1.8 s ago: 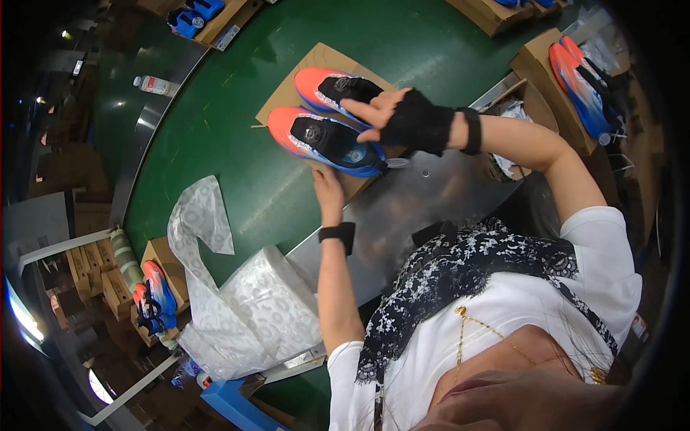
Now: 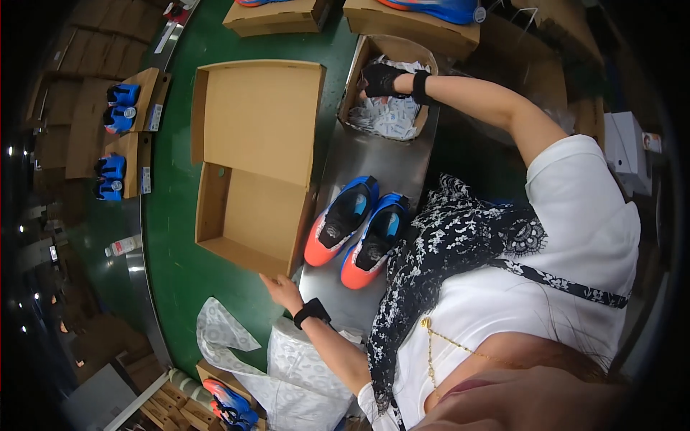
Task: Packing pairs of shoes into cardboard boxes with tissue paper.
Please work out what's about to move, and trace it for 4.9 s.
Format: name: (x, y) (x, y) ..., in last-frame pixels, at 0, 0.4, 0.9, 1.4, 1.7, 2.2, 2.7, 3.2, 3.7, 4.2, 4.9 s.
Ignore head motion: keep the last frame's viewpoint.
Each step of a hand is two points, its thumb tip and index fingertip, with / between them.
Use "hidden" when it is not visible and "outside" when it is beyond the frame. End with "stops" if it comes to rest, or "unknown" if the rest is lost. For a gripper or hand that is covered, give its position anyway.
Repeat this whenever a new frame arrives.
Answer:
blue and orange sneaker: (374, 241) (374, 241) (374, 241) (374, 241) (374, 241) (374, 241) (374, 241) (384, 245) (247, 244) (296, 253) hidden
blue and orange sneaker: (341, 221) (341, 221) (341, 221) (341, 221) (341, 221) (341, 221) (341, 221) (341, 221) (341, 221) (341, 221) (311, 267)
patterned white tissue sheet: (232, 345) (232, 345) (232, 345) (252, 366) (278, 360) (249, 267) (253, 188) (277, 158) (256, 182) (237, 184) (231, 188)
small white desiccant packet: hidden (347, 106) (275, 206) (220, 216) (220, 216) hidden hidden hidden hidden hidden hidden
small white desiccant packet: hidden (352, 113) (269, 227) (330, 309) stops
left hand: (278, 285)/(260, 278) (286, 306)/(278, 305) (288, 370)/(284, 371) (308, 377)/(309, 381) (274, 365)/(278, 359) (218, 278)/(202, 271) (245, 298)/(241, 307) (264, 286)/(269, 277) (276, 317)/(280, 312) (263, 234)/(261, 222) (330, 269)/(279, 261)
right hand: (353, 98)/(360, 100) (357, 98)/(360, 99) (282, 200)/(269, 205) (344, 263)/(322, 272) (348, 295)/(307, 295) (244, 174)/(228, 151) (223, 3)/outside (422, 225)/(422, 217) (289, 234)/(292, 219) (316, 242)/(292, 242) (328, 249)/(278, 258)

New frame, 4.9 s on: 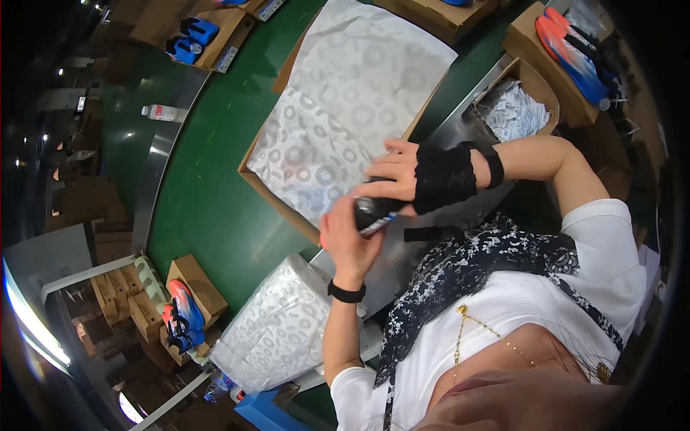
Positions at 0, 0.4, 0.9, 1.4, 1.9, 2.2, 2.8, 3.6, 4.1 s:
brown cardboard shoe box: (334, 140) (334, 140) (285, 166) (298, 168) (287, 194) (267, 318) (345, 425) hidden hidden
blue and orange sneaker: (375, 212) (305, 153) hidden hidden hidden hidden hidden hidden hidden
small white desiccant packet: (360, 260) (360, 260) (360, 260) (360, 260) (360, 260) (360, 260) (369, 240) (356, 249) hidden
brown cardboard shoe box: (433, 14) (433, 14) (433, 14) (433, 14) (433, 14) (433, 14) (433, 14) (418, 25) (334, 166)
blue and orange sneaker: outside outside outside outside outside outside outside outside (345, 139)
left hand: (383, 224)/(352, 192) (299, 154)/(314, 154) (266, 225)/(281, 213) (302, 214)/(306, 211) (282, 231)/(294, 214) (294, 357)/(292, 335) (344, 280)/(343, 269) (346, 245)/(351, 247) (291, 197)/(287, 185)
right hand: (405, 203)/(365, 187) (415, 203)/(400, 191) (379, 159)/(363, 135) (384, 160)/(359, 154) (358, 164)/(326, 160) (361, 230)/(334, 220) (372, 230)/(365, 228) (408, 55)/(415, 69) (355, 158)/(343, 147)

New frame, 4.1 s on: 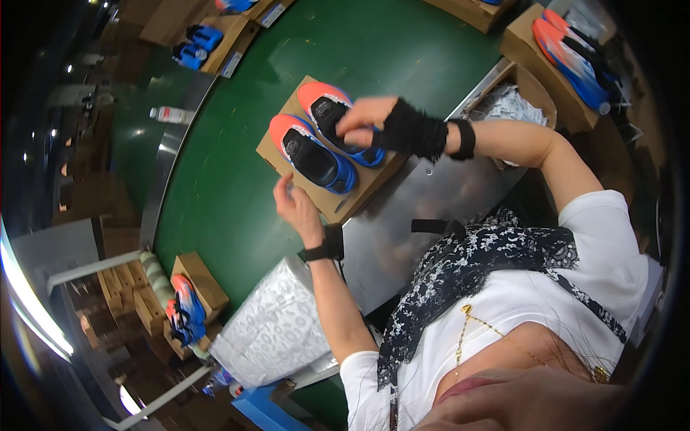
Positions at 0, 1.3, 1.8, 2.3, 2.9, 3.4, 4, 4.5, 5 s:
brown cardboard shoe box: (332, 153) (329, 159) (325, 150) (330, 105) (342, 123) (334, 141) (330, 118) stops
blue and orange sneaker: (312, 154) (306, 158) (416, 247) (424, 235) stops
blue and orange sneaker: (340, 122) (331, 118) (392, 209) stops
patterned white tissue sheet: hidden hidden hidden hidden hidden (276, 326) (269, 295) (362, 160) (365, 121)
left hand: (292, 188)/(289, 175) (320, 195)/(317, 194) (309, 189)/(312, 203) (331, 114)/(326, 111) (333, 206)/(318, 198) (297, 322)/(290, 325) (264, 251)/(237, 254) (331, 202)/(302, 194) (299, 220)/(308, 221)
right hand: (353, 145)/(341, 134) (319, 150)/(305, 127) (434, 230)/(415, 232) (385, 144)/(379, 109) (432, 78)/(438, 65) (381, 196)/(357, 181) (360, 250)/(325, 228) (412, 20)/(428, 15) (461, 38)/(482, 23)

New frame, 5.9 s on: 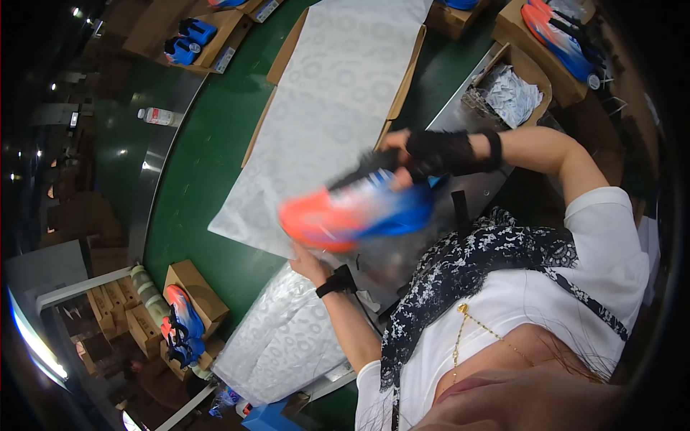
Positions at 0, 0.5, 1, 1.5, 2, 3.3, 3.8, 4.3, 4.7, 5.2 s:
brown cardboard shoe box: (329, 124) (329, 124) (329, 124) (329, 124) (276, 138) (346, 161) (366, 144) (286, 282) (312, 398) outside
blue and orange sneaker: (356, 208) (356, 184) hidden hidden hidden hidden hidden hidden hidden hidden
blue and orange sneaker: (386, 203) (386, 203) (386, 209) (282, 157) (286, 153) hidden hidden hidden hidden hidden
patterned white tissue sheet: (323, 124) (318, 93) (306, 105) (306, 105) (306, 105) hidden hidden hidden hidden hidden
brown cardboard shoe box: (455, 19) (455, 19) (455, 19) (455, 19) (455, 19) (455, 19) (455, 19) (421, 14) (373, 80) (322, 170)
blue and orange sneaker: outside outside outside outside outside outside outside outside outside (300, 186)
blue and orange sneaker: outside outside outside outside outside outside outside outside outside (326, 142)
left hand: (295, 241)/(291, 238) (319, 158)/(309, 152) (376, 203)/(353, 180) (271, 169)/(287, 158) (278, 202)/(289, 194) (354, 206)/(354, 199) (316, 197)/(327, 183) (287, 310)/(288, 285) (309, 393)/(312, 376) (292, 197)/(277, 184)
right hand: (398, 189)/(386, 162) (375, 192)/(364, 179) (429, 198)/(390, 183) (380, 175)/(358, 164) (355, 138)/(352, 118) (392, 215)/(372, 210) (376, 182)/(363, 163) (409, 41)/(423, 60) (367, 130)/(381, 138) (327, 157)/(308, 152)

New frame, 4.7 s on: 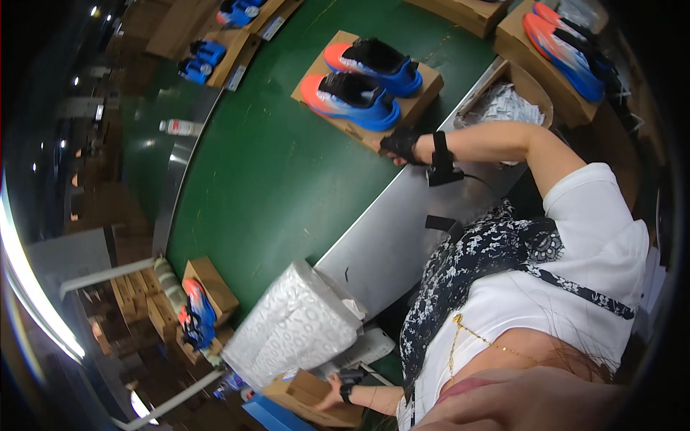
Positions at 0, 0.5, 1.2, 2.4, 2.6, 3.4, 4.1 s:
brown cardboard shoe box: (310, 398) (305, 420) stops
brown cardboard shoe box: (367, 99) (316, 183) (316, 183) (328, 124) (330, 115) (343, 114) (343, 114)
blue and orange sneaker: (349, 101) (310, 190) (308, 192) (433, 236) stops
blue and orange sneaker: (373, 67) (324, 158) (336, 159) (407, 209) stops
left hand: (308, 392)/(313, 376) (296, 205)/(283, 194) (281, 186)/(272, 178) (325, 139)/(320, 141) (308, 133)/(315, 141) (302, 230)/(299, 228) (304, 327)/(297, 329)
right hand: (368, 145)/(383, 152) (325, 170)/(308, 166) (312, 147)/(304, 143) (380, 172)/(360, 134) (376, 135)/(367, 87) (455, 110)/(460, 106) (347, 158)/(343, 146)

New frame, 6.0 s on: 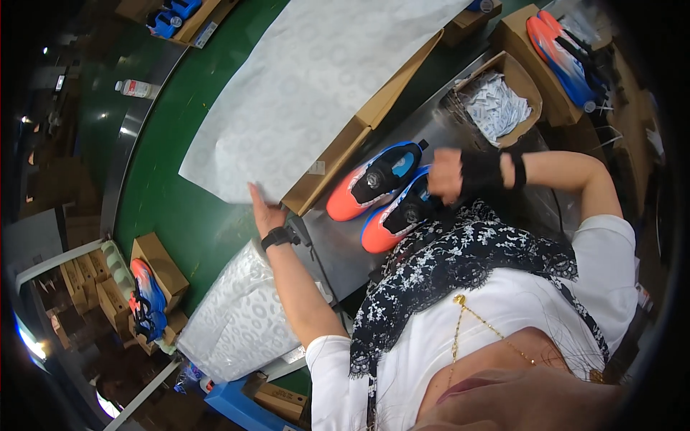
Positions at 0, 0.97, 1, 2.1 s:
blue and orange sneaker: (401, 213) (319, 145) (325, 149) hidden
blue and orange sneaker: (374, 181) (374, 181) (374, 181) (270, 117)
patterned white tissue sheet: (313, 92) (334, 59) (333, 58) (319, 66)
left hand: (250, 188)/(263, 186) (308, 143)/(284, 131) (312, 137)/(288, 125) (260, 126)/(274, 116)
right hand: (439, 183)/(436, 178) (322, 146)/(329, 139) (329, 152)/(333, 145) (389, 170)/(372, 150)

